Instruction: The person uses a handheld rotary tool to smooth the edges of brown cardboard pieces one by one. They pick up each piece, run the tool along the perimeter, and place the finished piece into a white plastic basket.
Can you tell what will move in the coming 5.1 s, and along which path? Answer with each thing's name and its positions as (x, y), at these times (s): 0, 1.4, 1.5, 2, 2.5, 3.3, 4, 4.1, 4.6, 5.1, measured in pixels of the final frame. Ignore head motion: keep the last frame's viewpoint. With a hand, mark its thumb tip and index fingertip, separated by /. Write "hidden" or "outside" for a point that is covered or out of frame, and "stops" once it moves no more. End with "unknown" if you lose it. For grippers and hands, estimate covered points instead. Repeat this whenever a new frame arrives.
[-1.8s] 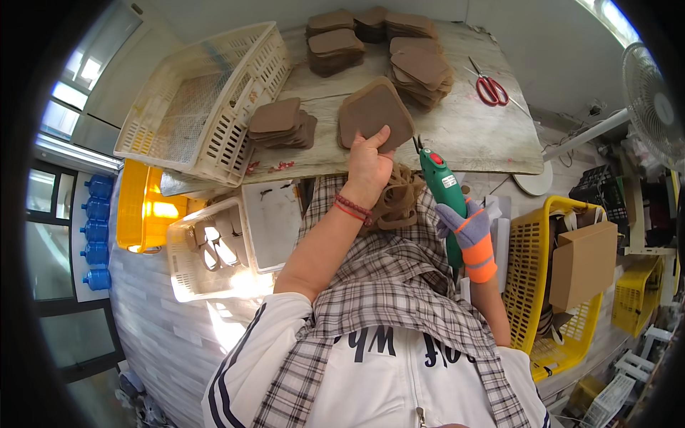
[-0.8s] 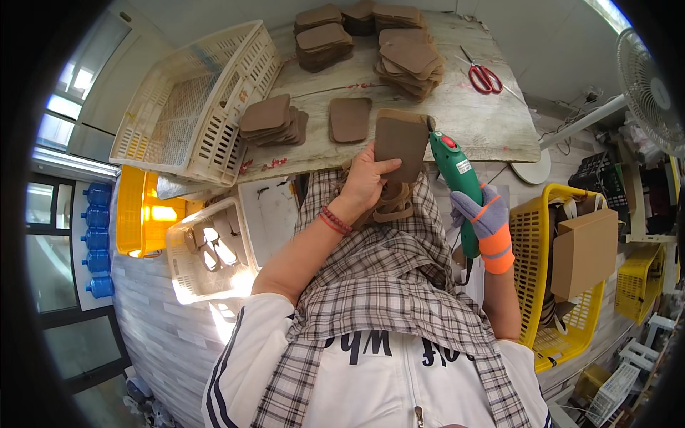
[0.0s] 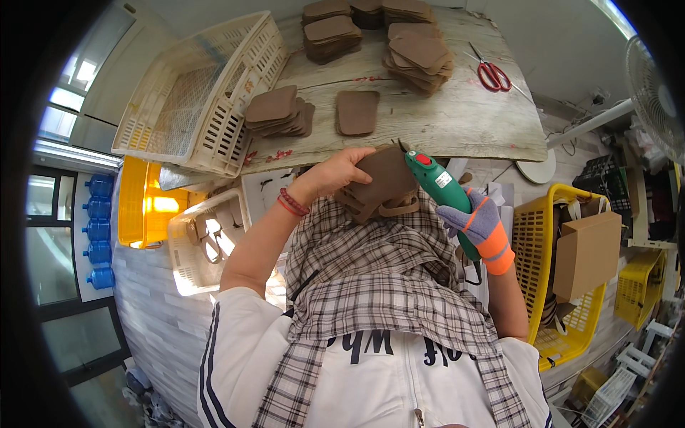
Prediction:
green handheld electric cutter: (443, 189) (414, 187) (430, 187) (443, 192) (443, 193) (448, 172) (461, 166) (463, 165) (462, 192) (442, 191)
brown cardboard piece: (382, 177) (360, 189) (325, 153) (269, 104) stops
brown cardboard piece: (358, 111) (358, 111) (358, 111) (358, 111) (359, 109) (368, 96) (406, 128) (409, 134) (390, 156) (385, 181)
left hand: (373, 183)/(388, 161) (361, 173)/(364, 158) (316, 135)/(317, 122) (323, 103)/(312, 93) (354, 116)/(331, 104) (379, 110)/(369, 93) (408, 142)/(409, 125) (410, 149)/(411, 130) (376, 165)/(390, 146) (375, 188)/(393, 170)
right hand: (439, 211)/(446, 199) (413, 208)/(418, 195) (426, 207)/(433, 195) (440, 209)/(445, 203) (441, 212)/(447, 207) (442, 190)/(448, 187) (453, 187)/(458, 186) (457, 186)/(461, 186) (460, 216)/(468, 203) (441, 215)/(449, 202)

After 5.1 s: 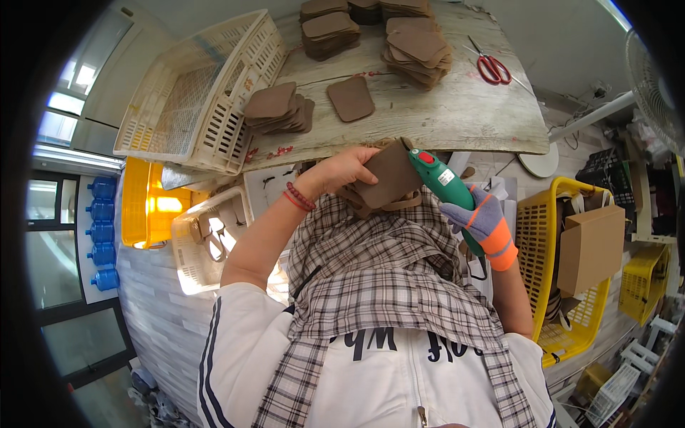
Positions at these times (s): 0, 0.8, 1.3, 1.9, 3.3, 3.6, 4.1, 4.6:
green handheld electric cutter: (444, 185) (432, 195) (418, 187) (448, 184) (440, 181) (439, 172) (444, 166) (453, 159)
brown cardboard piece: (386, 175) (365, 168) (370, 187) hidden (268, 101) stops
brown cardboard piece: (350, 98) (350, 98) (350, 98) (350, 98) (368, 97) (358, 91) (375, 96) (400, 120)
left hand: (376, 182)/(394, 165) (360, 152)/(360, 141) (376, 177)/(380, 162) (288, 80)/(280, 69) (357, 108)/(354, 105) (360, 105)/(357, 95) (383, 112)/(374, 100) (404, 137)/(401, 123)
right hand: (443, 208)/(451, 196) (434, 217)/(440, 205) (421, 211)/(427, 199) (445, 202)/(449, 195) (437, 198)/(444, 193) (434, 189)/(441, 184) (437, 185)/(444, 179) (445, 178)/(452, 174)

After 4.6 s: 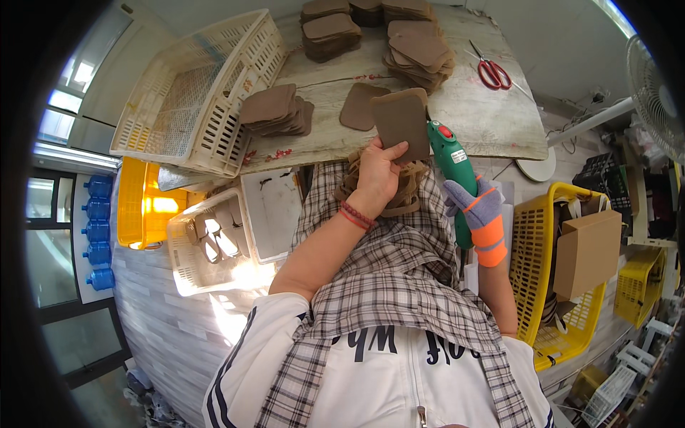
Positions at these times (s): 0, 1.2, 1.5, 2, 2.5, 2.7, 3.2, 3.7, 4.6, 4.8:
green handheld electric cutter: (454, 165) (444, 186) (444, 192) (431, 199) (416, 187) (438, 193) (444, 195) (440, 195) (423, 170) (425, 173)
brown cardboard piece: (401, 125) (388, 175) (368, 161) (367, 175) (371, 194) (289, 110) (253, 108) (275, 102) (327, 130) (335, 133)
left hand: (404, 142)/(401, 128) (376, 179)/(386, 165) (358, 152)/(355, 139) (367, 160)/(367, 151) (370, 172)/(376, 151) (275, 103)/(275, 88) (303, 88)/(302, 79) (271, 107)/(271, 85) (320, 125)/(314, 114) (329, 129)/(325, 118)
right hand: (446, 185)/(452, 180) (442, 210)/(450, 196) (443, 217)/(448, 205) (434, 224)/(441, 208) (421, 211)/(426, 198) (435, 212)/(441, 200) (442, 213)/(447, 207) (437, 212)/(444, 206) (416, 202)/(432, 177) (417, 205)/(434, 180)

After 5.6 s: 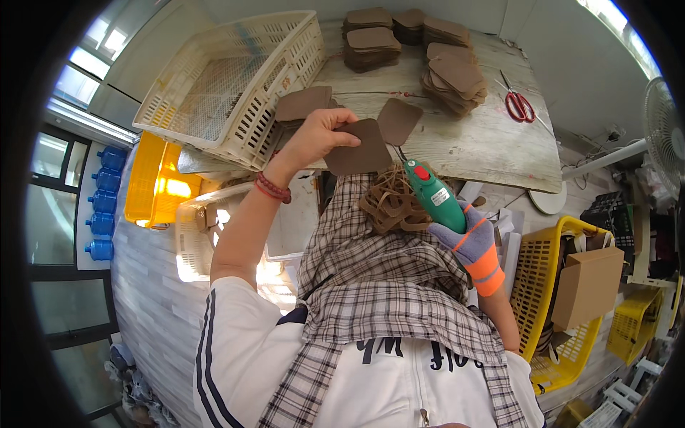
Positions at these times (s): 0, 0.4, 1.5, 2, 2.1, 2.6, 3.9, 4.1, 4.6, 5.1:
green handheld electric cutter: (437, 200) (455, 206) (461, 190) (465, 191) (468, 189) (480, 187) (452, 209) (448, 213) (441, 214) (450, 208)
brown cardboard piece: (359, 148) (298, 102) stops
brown cardboard piece: (398, 121) (398, 121) (400, 113) (415, 124) (419, 127) (433, 153) (385, 172) (384, 179) (391, 200) (360, 183)
left hand: (353, 139)/(357, 132) (301, 84)/(300, 81) (401, 124)/(395, 112) (418, 137)/(413, 124) (422, 141)/(417, 127) (430, 168)/(428, 149) (377, 161)/(375, 149) (379, 165)/(379, 153) (392, 188)/(398, 170) (352, 160)/(360, 135)
right hand: (430, 228)/(443, 207) (449, 228)/(460, 214) (454, 207)/(461, 201) (456, 207)/(464, 201) (458, 206)/(465, 200) (470, 205)/(477, 199) (451, 232)/(456, 221) (449, 236)/(454, 223) (442, 236)/(449, 224) (448, 229)/(452, 216)

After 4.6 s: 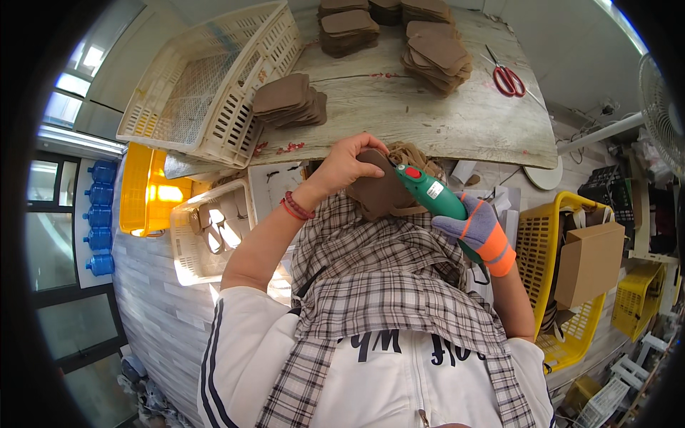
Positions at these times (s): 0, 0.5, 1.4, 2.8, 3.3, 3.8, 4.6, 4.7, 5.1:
green handheld electric cutter: (432, 197) (442, 190) (455, 198) (460, 188) (465, 174) (460, 168) stops
brown cardboard piece: (379, 186) (346, 170) (293, 111) hidden hidden hidden hidden hidden hidden
stack of brown cardboard pieces: (286, 102) (286, 102) (295, 115) (289, 71) (232, 60) (251, 70) (242, 74) stops
left hand: (380, 173)/(385, 154) (336, 148)/(343, 121) (295, 119)/(288, 92) (279, 92)/(279, 42) (230, 68)/(231, 42) (256, 75)/(268, 52) (236, 54)/(234, 51) (221, 62)/(218, 69) (217, 71)/(216, 87)
right hand: (435, 220)/(442, 207) (441, 212)/(445, 198) (453, 218)/(457, 208) (458, 206)/(462, 198) (464, 193)/(469, 190) (458, 186)/(465, 183) stops

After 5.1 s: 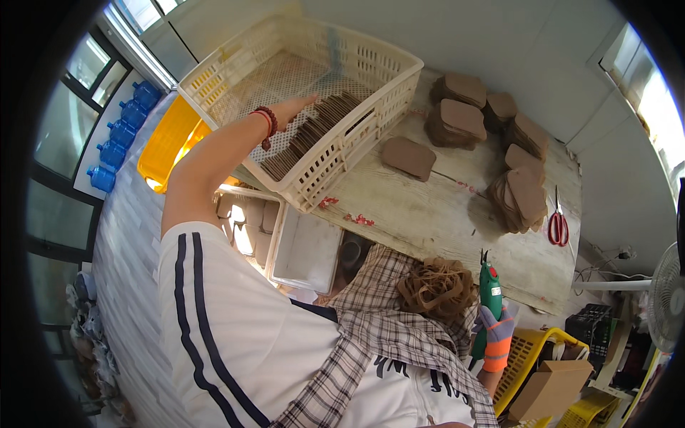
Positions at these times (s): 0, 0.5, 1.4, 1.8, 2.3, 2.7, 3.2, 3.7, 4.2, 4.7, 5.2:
green handheld electric cutter: (490, 294) (489, 293) (486, 298) (487, 301) (485, 307) (481, 304) (485, 298) (486, 288) (494, 297) (503, 299) (511, 302)
stack of brown cardboard pieces: (456, 124) (456, 124) (454, 125) (468, 153) (484, 213) (505, 257) stops
brown cardboard piece: hidden hidden (450, 113) (457, 141) (466, 190) (477, 198) (465, 191) (453, 182) (481, 205) (490, 230) (488, 255)
left hand: (319, 92)/(305, 102) (342, 75)/(330, 86) (448, 110)/(433, 99) (452, 140)/(448, 124) (462, 194)/(450, 171) (468, 204)/(464, 179) (455, 182)/(445, 178) (450, 194)/(445, 179) (477, 222)/(471, 199) (486, 245)/(484, 222) (482, 268)/(485, 248)
right hand: (483, 308)/(486, 305) (482, 307)/(486, 303) (477, 310)/(483, 305) (479, 313)/(484, 310) (476, 319)/(482, 314) (473, 317)/(479, 311) (474, 311)/(480, 305) (474, 305)/(482, 297) (480, 311)/(489, 302) (489, 313)/(496, 305) (498, 317)/(504, 309)

